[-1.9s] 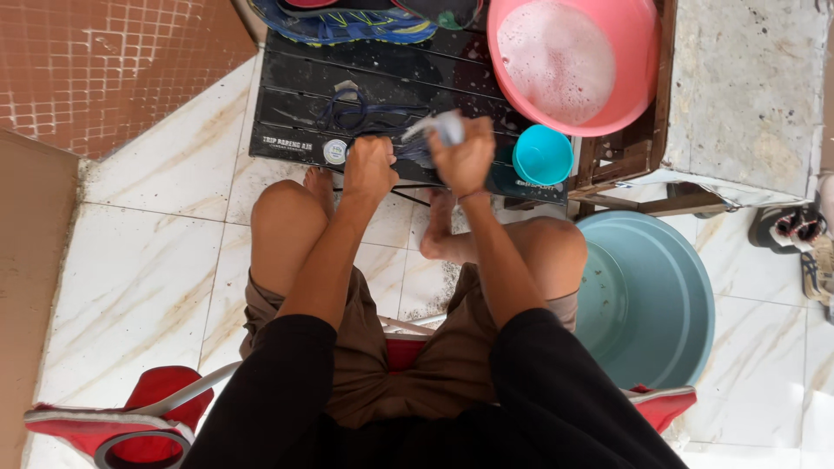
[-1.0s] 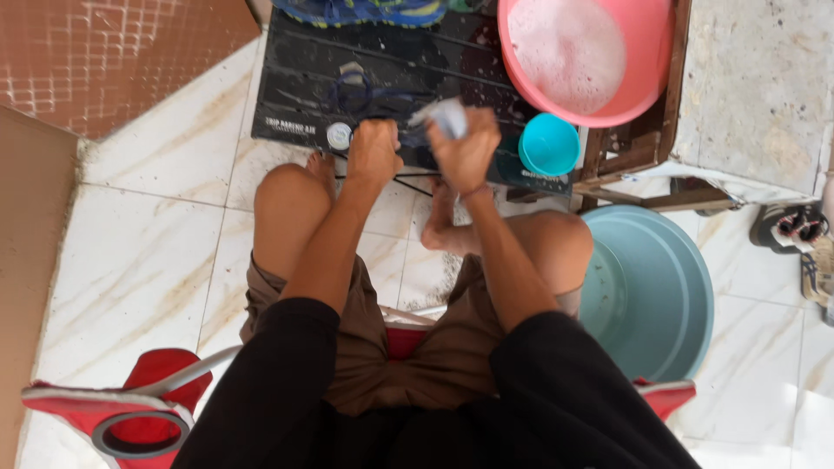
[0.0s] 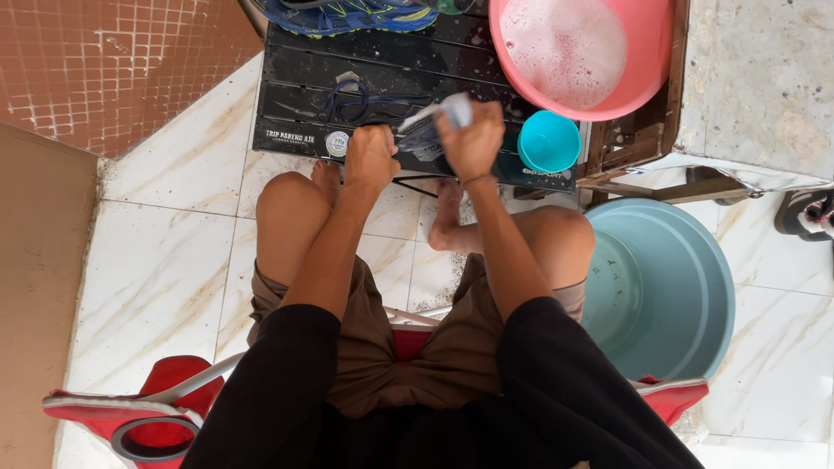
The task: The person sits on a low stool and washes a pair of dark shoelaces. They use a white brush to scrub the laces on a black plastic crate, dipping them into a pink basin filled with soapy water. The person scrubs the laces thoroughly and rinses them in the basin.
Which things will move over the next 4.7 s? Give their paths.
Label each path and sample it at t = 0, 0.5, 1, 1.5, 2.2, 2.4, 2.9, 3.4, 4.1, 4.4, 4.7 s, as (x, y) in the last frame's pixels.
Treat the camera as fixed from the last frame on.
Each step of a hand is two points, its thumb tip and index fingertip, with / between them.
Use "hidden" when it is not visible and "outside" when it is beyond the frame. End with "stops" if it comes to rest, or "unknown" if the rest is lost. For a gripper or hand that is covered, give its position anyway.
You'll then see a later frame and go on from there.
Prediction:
white scrub brush with loop handle: (455, 111) (449, 108) (411, 127) (517, 69) (534, 68) (535, 67) (501, 78) (405, 122) (455, 101) (427, 111) (406, 121)
dark navy shoelace: (417, 138) (412, 134) (389, 138) (424, 124) (406, 123) (401, 122) (385, 121) (387, 144) (408, 127) (397, 134) (385, 140)
left hand: (395, 148)/(388, 148) (393, 148)/(386, 148) (389, 148)/(383, 148) (409, 143)/(396, 114) (419, 140)/(428, 135) (432, 131)/(456, 99) (392, 121)/(395, 116) (370, 150)/(377, 140) (381, 152)/(374, 145) stops
right hand: (437, 111)/(458, 103) (426, 114)/(449, 106) (402, 125)/(423, 112) (507, 51)/(521, 42) (548, 40)/(541, 33) (548, 40)/(542, 33) (503, 48)/(502, 43) (396, 120)/(414, 100) (432, 106)/(457, 94) (413, 115)/(436, 105) (397, 124)/(419, 111)

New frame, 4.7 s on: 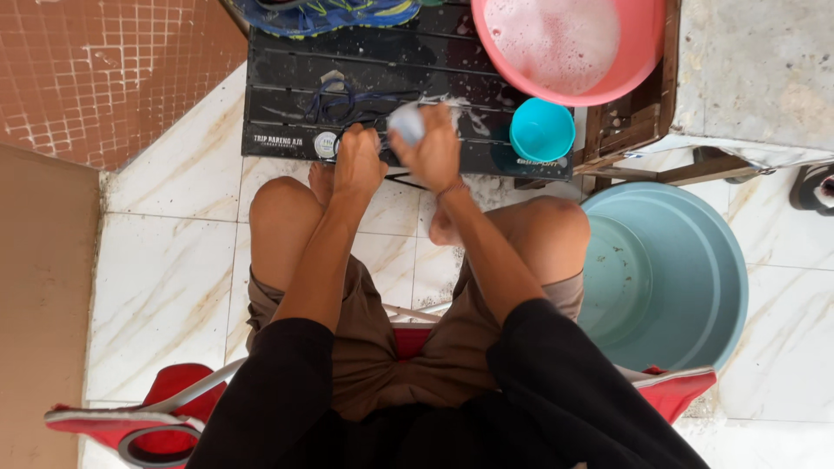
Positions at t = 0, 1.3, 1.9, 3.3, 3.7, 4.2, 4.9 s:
white scrub brush with loop handle: (407, 124) (426, 119) (412, 127) (425, 125) (402, 132) (463, 85) (470, 89)
dark navy shoelace: (387, 143) (395, 142) (384, 148) (395, 150) (383, 153) (407, 134) (415, 130)
left hand: (382, 153)/(375, 150) (377, 158)/(370, 154) (374, 162)/(368, 161) (377, 162)/(373, 162) (377, 162)/(371, 161) (378, 143)/(386, 133) (401, 147)/(396, 129)
right hand: (398, 127)/(420, 113) (410, 121)/(433, 112) (393, 133)/(416, 123) (406, 128)/(428, 119) (390, 137)/(411, 123) (443, 77)/(462, 88) (456, 72)/(471, 73)

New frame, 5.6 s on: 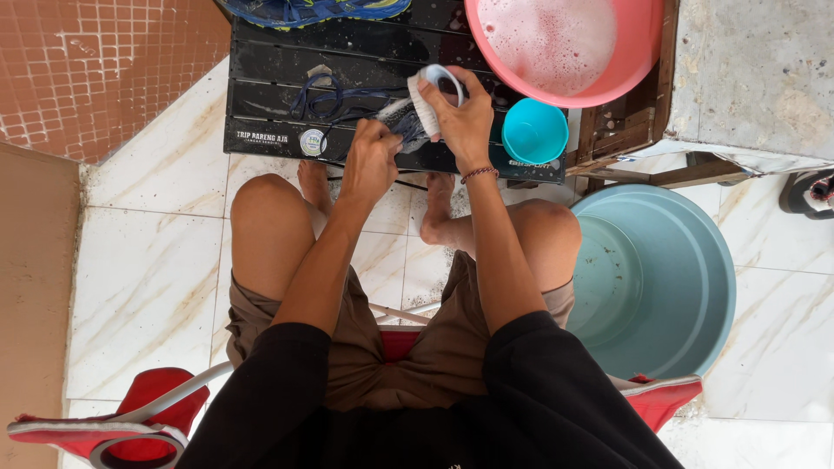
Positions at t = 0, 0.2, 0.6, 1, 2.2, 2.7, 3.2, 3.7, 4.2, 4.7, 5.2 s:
white scrub brush with loop handle: (434, 95) (417, 107) (432, 102) (417, 118) (444, 103) (433, 108) (440, 104) (424, 115) (426, 101) (441, 109) (433, 118)
dark navy shoelace: (407, 126) (396, 139) (403, 125) (395, 142) (412, 125) (404, 129) (409, 126) (394, 132) (393, 126) (403, 130) (395, 127)
left hand: (391, 142)/(403, 135) (390, 138)/(397, 135) (396, 133)/(392, 146) (396, 133)/(386, 151) (406, 139)/(391, 155) (398, 142)/(389, 154) (397, 139)/(397, 140) (391, 136)/(372, 139) (391, 138)/(371, 134) stops
right hand: (419, 82)/(438, 74) (397, 106)/(419, 85) (413, 99)/(436, 75) (403, 117)/(420, 90) (421, 109)/(441, 99) (416, 115)/(433, 102) (412, 107)/(436, 101) (408, 117)/(428, 111) (403, 114)/(423, 106) (426, 112)/(443, 104) (407, 125)/(426, 107)

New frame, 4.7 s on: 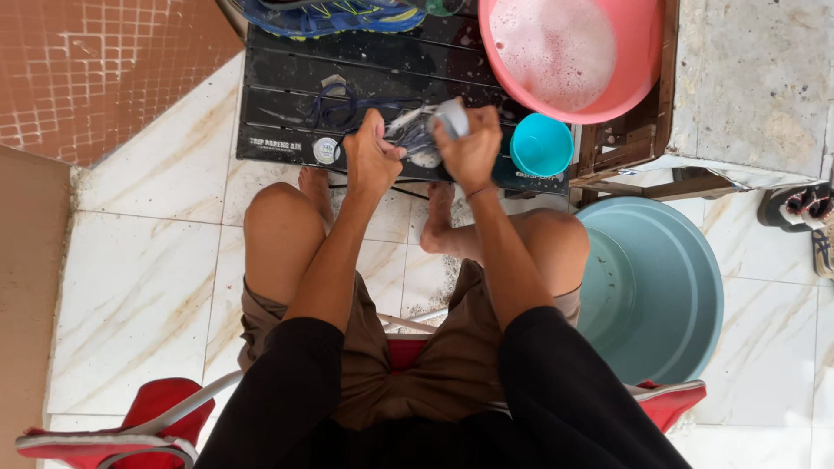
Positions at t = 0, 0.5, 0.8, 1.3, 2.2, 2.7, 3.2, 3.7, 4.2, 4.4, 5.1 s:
white scrub brush with loop handle: (451, 119) (444, 126) (462, 115) (481, 100) (535, 79) (545, 78) (550, 82) (546, 78) (504, 87) stops
dark navy shoelace: (414, 138) (406, 135) (415, 130) (423, 136) (488, 80) (475, 50) (458, 113) (467, 82) stops
dark navy shoelace: (339, 108) (339, 108) (339, 108) (339, 108) (339, 108) (339, 108) (339, 108) (339, 108) (332, 107) (326, 105) (384, 119)
left hand: (404, 148)/(383, 142) (409, 139)/(384, 139) (407, 144)/(387, 139) (403, 147)/(396, 132) (454, 97)/(448, 97) (440, 81)/(439, 73) (440, 122)/(432, 114) (397, 103)/(404, 97) (402, 114)/(390, 80) (400, 113)/(391, 96) (347, 84)/(353, 83)
right hand: (436, 121)/(452, 114) (418, 133)/(437, 116) (442, 119)/(460, 108) (462, 96)/(483, 81) (532, 57)/(538, 44) (544, 56)/(546, 45) (552, 58)/(553, 47) (549, 55)/(547, 45) (496, 66)/(509, 50) (494, 64)/(507, 47) (499, 60)/(514, 45)

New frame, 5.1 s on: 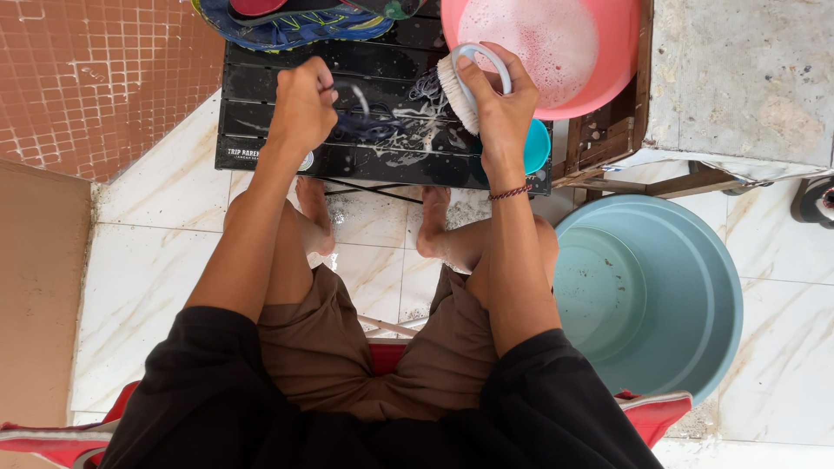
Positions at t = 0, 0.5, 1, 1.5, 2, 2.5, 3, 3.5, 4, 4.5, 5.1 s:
white scrub brush with loop handle: (470, 82) (462, 87) (462, 89) (454, 93) (429, 117) (416, 114) (432, 114) (406, 123) (436, 111) (423, 115) (441, 114)
dark navy shoelace: (357, 125) (373, 127) (394, 122) (401, 145) (399, 141) (396, 142) (400, 143) (386, 145) (406, 139) (399, 136) (409, 134)
left hand: (325, 93)/(329, 92) (386, 105)/(399, 84) (378, 152)/(391, 132) (390, 152)/(392, 137) (391, 144)/(390, 142) (391, 139)/(386, 144) (390, 137)/(386, 141) (390, 140)/(388, 145) (390, 141)/(387, 146) (394, 140)/(390, 144) (395, 141)/(395, 142)
right hand: (461, 61)/(479, 45) (451, 66)/(468, 51) (450, 69)/(468, 53) (439, 73)/(455, 57) (410, 114)/(438, 92) (406, 121)/(425, 99) (418, 114)/(436, 95) (399, 122)/(416, 99) (420, 115)/(438, 104) (403, 122)/(423, 109) (428, 119)/(449, 108)

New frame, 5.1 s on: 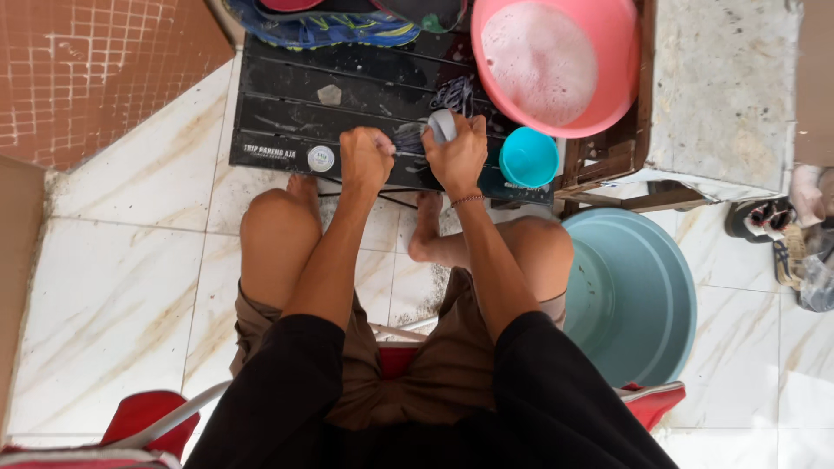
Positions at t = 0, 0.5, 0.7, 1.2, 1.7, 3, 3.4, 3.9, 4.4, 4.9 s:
white scrub brush with loop handle: (442, 126) (445, 128) (426, 133) (448, 127) (480, 113) (499, 104) (447, 122) (439, 132) (433, 133) (405, 139)
dark navy shoelace: (409, 143) (406, 144) (399, 149) (407, 142) (410, 146) (391, 121) (389, 152) (399, 154) (398, 157) (380, 156)
left hand: (390, 150)/(390, 150) (389, 149)/(388, 150) (387, 151)/(385, 151) (385, 150)/(384, 148) (378, 153)/(379, 151) (377, 115)/(375, 114) (357, 155)/(365, 133) (376, 153)/(372, 157) (381, 154)/(377, 160) (375, 151)/(372, 158)
right hand: (429, 130)/(449, 121) (425, 126)/(445, 121) (412, 136)/(432, 128) (435, 127)/(452, 121) (462, 106)/(490, 103) (502, 82)/(502, 77) (437, 103)/(449, 92) (423, 138)/(444, 113) (412, 135)/(430, 112) (397, 145)/(416, 119)

